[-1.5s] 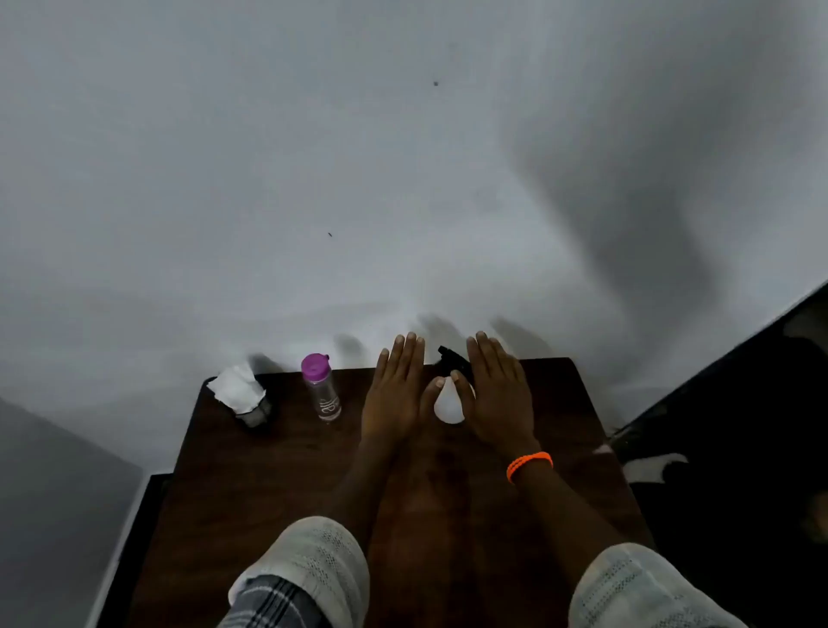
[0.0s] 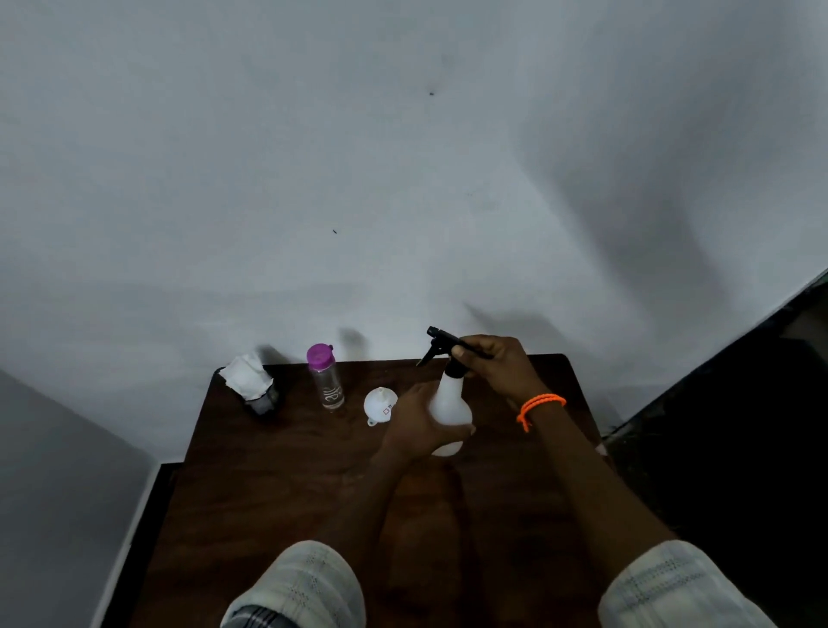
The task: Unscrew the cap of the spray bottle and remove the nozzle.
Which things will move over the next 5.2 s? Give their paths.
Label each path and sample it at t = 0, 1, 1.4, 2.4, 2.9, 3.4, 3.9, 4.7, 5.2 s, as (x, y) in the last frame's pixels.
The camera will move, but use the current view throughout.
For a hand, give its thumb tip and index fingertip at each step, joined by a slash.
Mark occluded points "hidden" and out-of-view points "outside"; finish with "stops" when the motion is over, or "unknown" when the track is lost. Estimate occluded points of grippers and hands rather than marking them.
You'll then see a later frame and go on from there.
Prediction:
white spray bottle body: (450, 414) (414, 443) (422, 443) (422, 436) (423, 444) (426, 445) (419, 435) (418, 442) (415, 443)
black spray nozzle with tube: (449, 346) (425, 367) (429, 346) (417, 348) (413, 361) (423, 366) (423, 364) (444, 361) (442, 352)
left hand: (473, 429)/(451, 395) (444, 452)/(415, 427) (442, 453)/(431, 421) (449, 445)/(422, 409) (448, 456)/(423, 410) (448, 459)/(428, 412) (448, 451)/(418, 416) (446, 457)/(424, 423) (440, 468)/(415, 418)
right hand: (456, 352)/(452, 346) (428, 387)/(421, 366) (440, 363)/(424, 340) (411, 376)/(414, 369) (412, 400)/(420, 344) (420, 397)/(428, 345) (440, 355)/(457, 352) (452, 373)/(472, 338) (415, 371)/(441, 331)

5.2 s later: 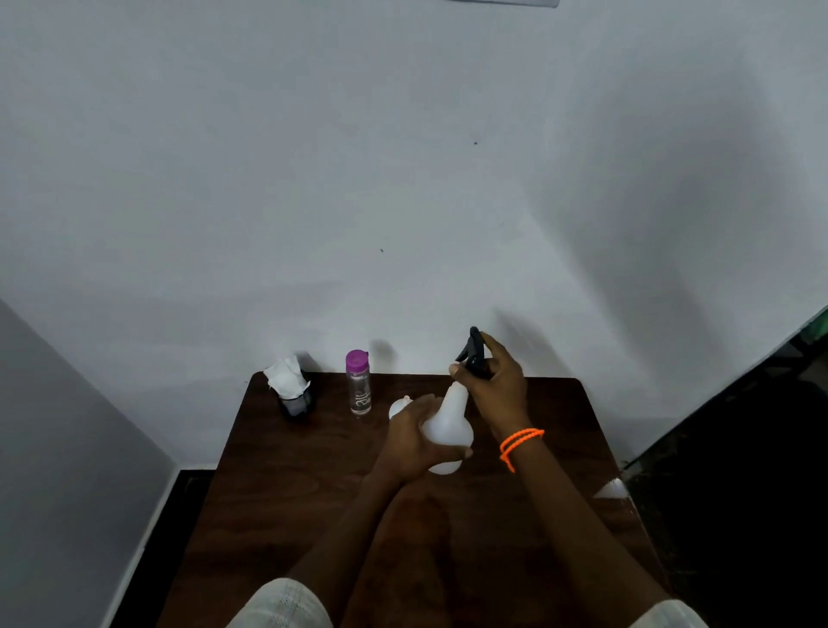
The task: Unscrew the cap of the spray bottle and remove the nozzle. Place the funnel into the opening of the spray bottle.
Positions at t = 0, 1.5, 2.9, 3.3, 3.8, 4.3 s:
white spray bottle body: (448, 433) (424, 449) (412, 508) (409, 513) (406, 519) (406, 519)
black spray nozzle with tube: (475, 354) (551, 371) (450, 478) (449, 481) (453, 491) (453, 491)
left hand: (470, 454)/(448, 411) (441, 476)/(413, 432) (423, 535)/(407, 486) (419, 536)/(395, 491) (373, 486)/(369, 465) (399, 422)/(389, 410)
right hand: (451, 368)/(474, 336) (550, 375)/(552, 375) (447, 483)/(462, 467) (446, 487)/(462, 474) (444, 444)/(454, 448) (418, 414)/(420, 405)

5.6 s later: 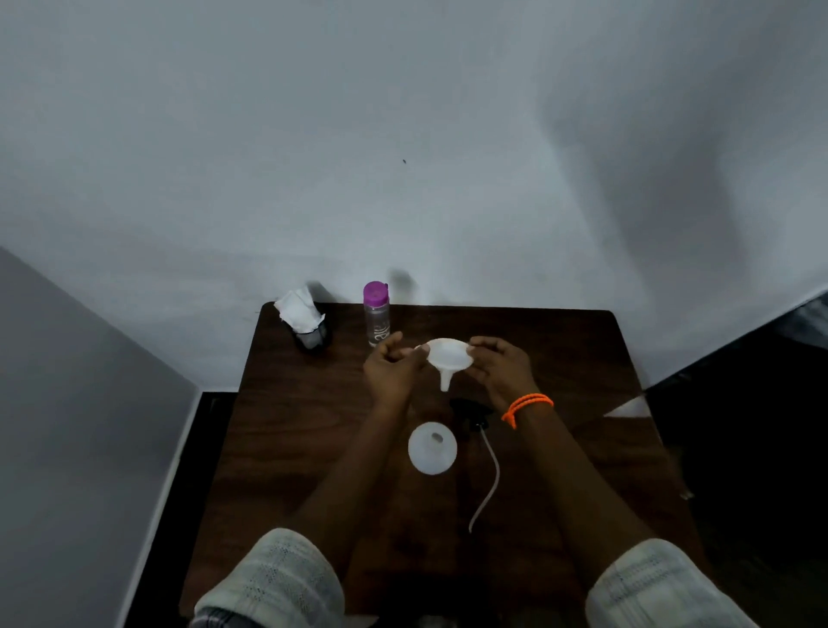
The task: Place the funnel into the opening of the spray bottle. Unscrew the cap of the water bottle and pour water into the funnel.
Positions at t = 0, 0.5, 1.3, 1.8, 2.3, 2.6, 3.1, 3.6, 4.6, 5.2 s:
white funnel: (448, 357) (443, 405) (439, 429) stops
clear water bottle: (378, 321) (378, 321) (378, 321) (378, 321) (378, 321) (380, 318) (395, 316) (433, 313) (445, 339) (467, 327)
purple bottle cap: (375, 293) (375, 293) (375, 293) (375, 293) (375, 293) (375, 293) (395, 279) (428, 261) (445, 268) (473, 265)
left hand: (424, 351)/(405, 339) (418, 401)/(408, 389) (416, 429)/(404, 418) (392, 390)/(381, 392) (377, 334)/(360, 330) (393, 318)/(379, 300) (411, 301)/(395, 296) (433, 283)/(423, 256) (456, 292)/(431, 262) (448, 280)/(437, 269)
right hand: (467, 353)/(467, 345) (468, 397)/(466, 388) (461, 427)/(459, 416) (458, 388)/(459, 382) (405, 353)/(409, 336) (391, 337)/(386, 309) (393, 326)/(394, 298) (420, 320)/(425, 293) (432, 346)/(438, 319) (453, 335)/(461, 303)

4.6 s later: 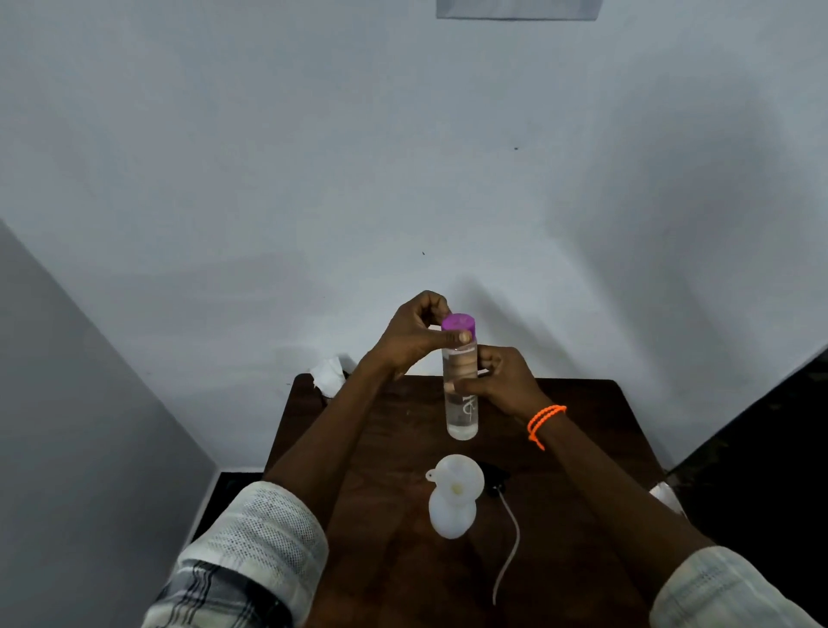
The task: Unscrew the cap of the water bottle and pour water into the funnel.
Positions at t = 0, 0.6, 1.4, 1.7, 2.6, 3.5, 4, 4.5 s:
clear water bottle: (461, 386) (479, 375) (472, 389) (475, 390) (483, 391) (506, 428) (511, 465) (508, 467)
purple bottle cap: (458, 325) (480, 322) (476, 334) (472, 334) (485, 341) (418, 378) (411, 437) (410, 448)
left hand: (468, 342)/(448, 320) (461, 333)/(453, 325) (476, 347)/(493, 307) (488, 349)/(479, 317) (499, 366)/(490, 322) (434, 381)/(429, 378) (428, 434)/(424, 441) (426, 444)/(423, 453)
right hand: (451, 388)/(455, 368) (467, 379)/(472, 354) (462, 394)/(468, 370) (463, 396)/(470, 374) (472, 398)/(479, 371) (495, 448)/(498, 418) (502, 488)/(503, 444) (507, 494)/(501, 453)

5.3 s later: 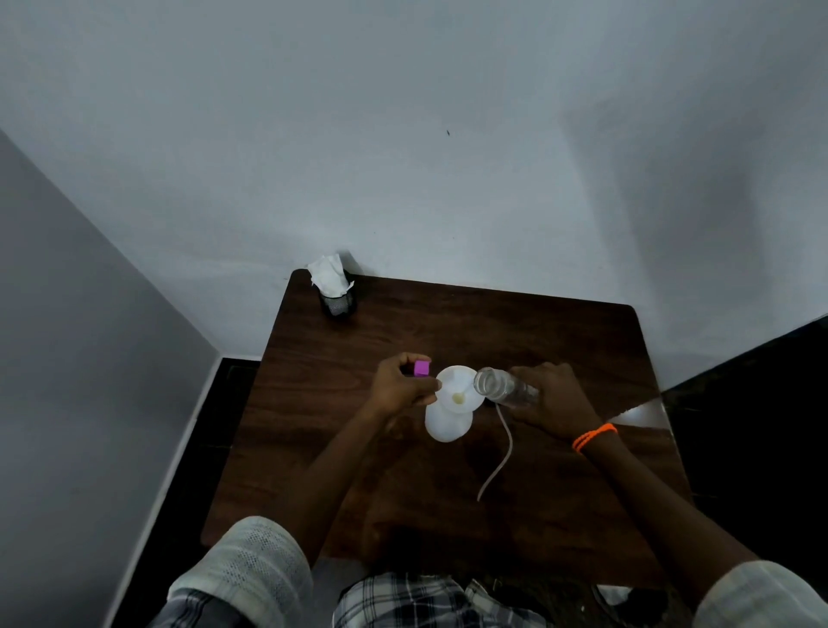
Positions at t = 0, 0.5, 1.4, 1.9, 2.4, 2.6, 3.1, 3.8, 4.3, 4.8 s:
clear water bottle: (516, 390) (520, 388) (527, 382) (529, 378) (531, 376) (532, 375) (535, 370) stops
left hand: (438, 388)/(429, 367) (436, 389)/(429, 367) (441, 393)/(431, 369) (439, 394)/(431, 371) (439, 397)/(429, 374) (440, 397)/(430, 374) (440, 399)/(431, 377) stops
right hand: (499, 397)/(510, 387) (513, 402)/(515, 377) (516, 397)/(517, 371) (520, 399)/(524, 367) (519, 399)/(526, 367) (517, 401)/(523, 366) (527, 395)/(525, 360) (531, 397)/(525, 363) (535, 402)/(524, 365) (539, 401)/(527, 365)

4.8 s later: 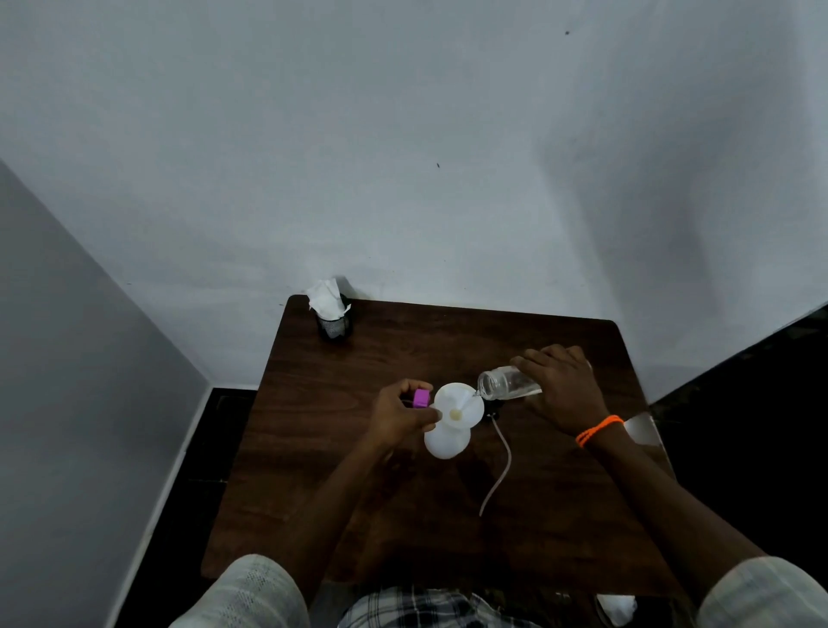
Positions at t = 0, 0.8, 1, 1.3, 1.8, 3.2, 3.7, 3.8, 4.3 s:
right hand: (535, 410)/(521, 377) (533, 408)/(523, 375) (534, 409)/(523, 376) (536, 410)/(523, 376) (537, 407)/(525, 372) (536, 398)/(524, 368) (537, 391)/(524, 362) stops

